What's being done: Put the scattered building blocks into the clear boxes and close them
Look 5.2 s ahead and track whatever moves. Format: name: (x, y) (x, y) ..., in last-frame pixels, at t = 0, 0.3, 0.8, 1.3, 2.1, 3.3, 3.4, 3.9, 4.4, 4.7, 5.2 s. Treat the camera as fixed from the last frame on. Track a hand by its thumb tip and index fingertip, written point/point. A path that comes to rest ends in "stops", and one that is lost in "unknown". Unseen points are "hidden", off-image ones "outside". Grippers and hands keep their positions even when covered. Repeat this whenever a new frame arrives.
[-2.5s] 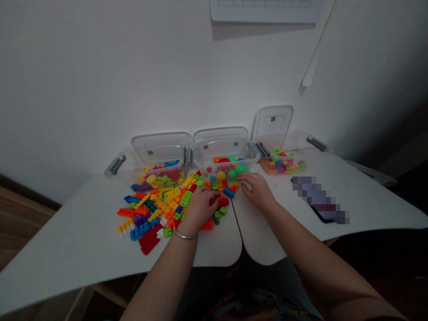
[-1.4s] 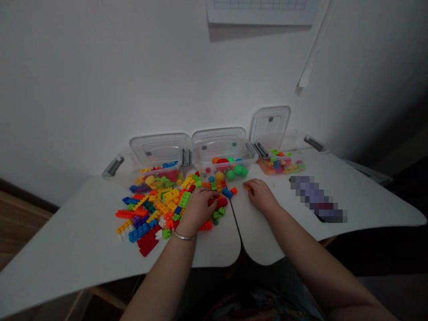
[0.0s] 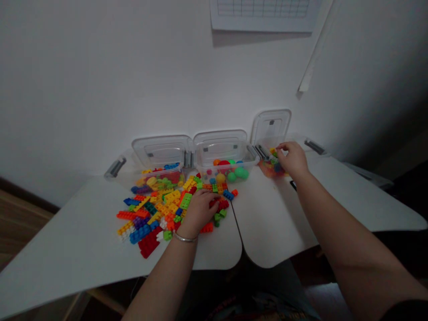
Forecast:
small orange block: (235, 193) (235, 193) (236, 194) (244, 192) (239, 193) (272, 151) (272, 151) hidden hidden hidden hidden
blue block: (229, 195) (229, 195) (229, 195) (229, 195) (229, 195) (229, 195) (229, 195) (229, 195) (234, 198) (241, 195) (268, 172)
right hand: (278, 151)/(276, 150) (259, 171)/(254, 170) (237, 198)/(230, 192) (243, 195)/(236, 189) (241, 195)/(239, 188) (282, 149)/(276, 145) (285, 149)/(279, 144) (237, 195)/(228, 188) (239, 202)/(228, 195) (242, 200)/(237, 190) (264, 177)/(264, 168)

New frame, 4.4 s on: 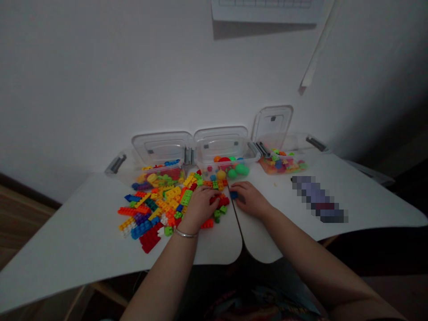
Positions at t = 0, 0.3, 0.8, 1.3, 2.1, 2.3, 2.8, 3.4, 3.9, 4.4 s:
blue block: (234, 194) (242, 192) (268, 169) (286, 143) (277, 148) stops
yellow block: hidden hidden hidden hidden (223, 185) (223, 185) (223, 185) (232, 190) (263, 166) (278, 151)
right hand: (239, 199)/(228, 191) (243, 197)/(237, 186) (264, 173)/(265, 164) (282, 147)/(282, 138) (238, 185)/(231, 180) (231, 193)/(219, 186) (237, 190)/(236, 191) (231, 194)/(229, 187) (258, 172)/(265, 162) (283, 149)/(287, 137)

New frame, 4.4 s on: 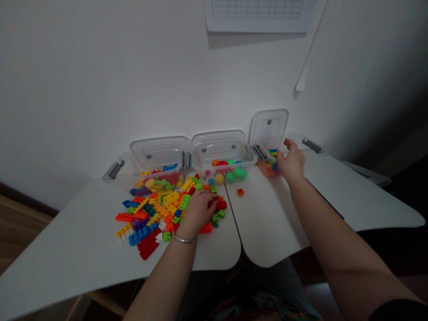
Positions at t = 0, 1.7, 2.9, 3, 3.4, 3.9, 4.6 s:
red block: (221, 205) (221, 205) (217, 204) (220, 201) (233, 197) (238, 194) (281, 147)
left hand: (216, 202)/(220, 198) (216, 202)/(220, 198) (211, 198)/(215, 188) (213, 199)/(216, 191) (215, 202)/(219, 197) stops

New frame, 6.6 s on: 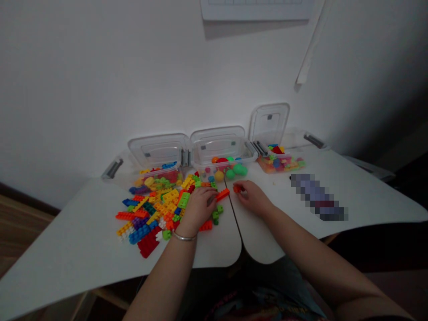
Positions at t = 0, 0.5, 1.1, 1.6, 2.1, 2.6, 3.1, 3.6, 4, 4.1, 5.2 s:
small orange cube block: (237, 188) (280, 142) hidden hidden hidden hidden hidden hidden hidden hidden hidden
long orange block: (223, 194) (223, 194) (223, 194) (224, 197) (231, 197) (237, 197) (241, 186) (282, 142) (278, 141) (270, 146) (270, 146)
right hand: (239, 193)/(233, 185) (280, 147)/(282, 141) (275, 149)/(273, 144) (227, 202)/(221, 194) (235, 198)/(232, 196) (235, 198)/(235, 198) (240, 190)/(240, 186) (281, 149)/(286, 142) (283, 146)/(282, 143) (282, 147)/(279, 144) (230, 208)/(221, 205)

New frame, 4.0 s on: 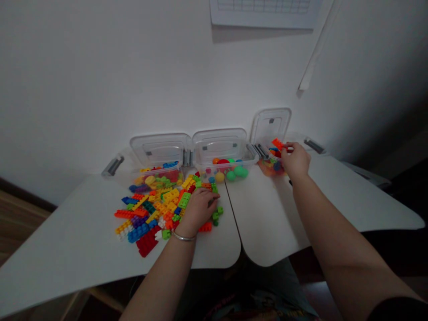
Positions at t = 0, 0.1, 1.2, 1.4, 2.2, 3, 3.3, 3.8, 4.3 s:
long orange block: (279, 144) (271, 150) stops
lime green block: (220, 210) (220, 210) (225, 207) (232, 198) (285, 142) hidden hidden hidden hidden
flat lime green block: hidden hidden hidden hidden hidden (215, 189) (227, 188) (239, 184) (289, 146)
left hand: (216, 200)/(220, 197) (216, 201)/(220, 197) (213, 198)/(219, 196) (212, 199)/(219, 196) (210, 199)/(217, 192) (208, 196)/(211, 186) (209, 198)/(212, 190) stops
right hand: (284, 150)/(283, 147) (282, 151)/(280, 148) (229, 210)/(220, 206) (233, 203)/(227, 195) (283, 146)/(283, 142) (222, 193)/(211, 189) (230, 191)/(223, 187) (239, 187)/(234, 183) (288, 150)/(286, 143)

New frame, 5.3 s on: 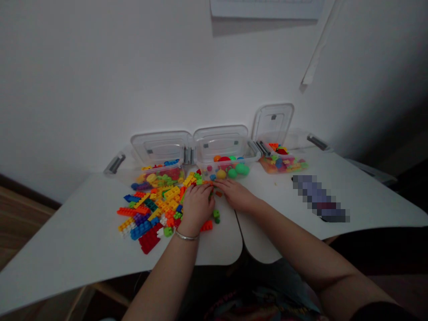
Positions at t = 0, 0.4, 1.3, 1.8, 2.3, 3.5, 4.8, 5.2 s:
small lime green block: hidden (228, 187) (253, 161) (291, 142) hidden hidden hidden hidden
lime green square block: (216, 214) (216, 214) (216, 214) (216, 214) (216, 214) (235, 192) hidden hidden
right hand: (226, 192)/(212, 185) (230, 192)/(223, 184) (252, 166)/(253, 155) (288, 146)/(291, 138) (267, 163)/(264, 158) (236, 196)/(232, 188) (266, 159)/(260, 157) (223, 192)/(210, 188)

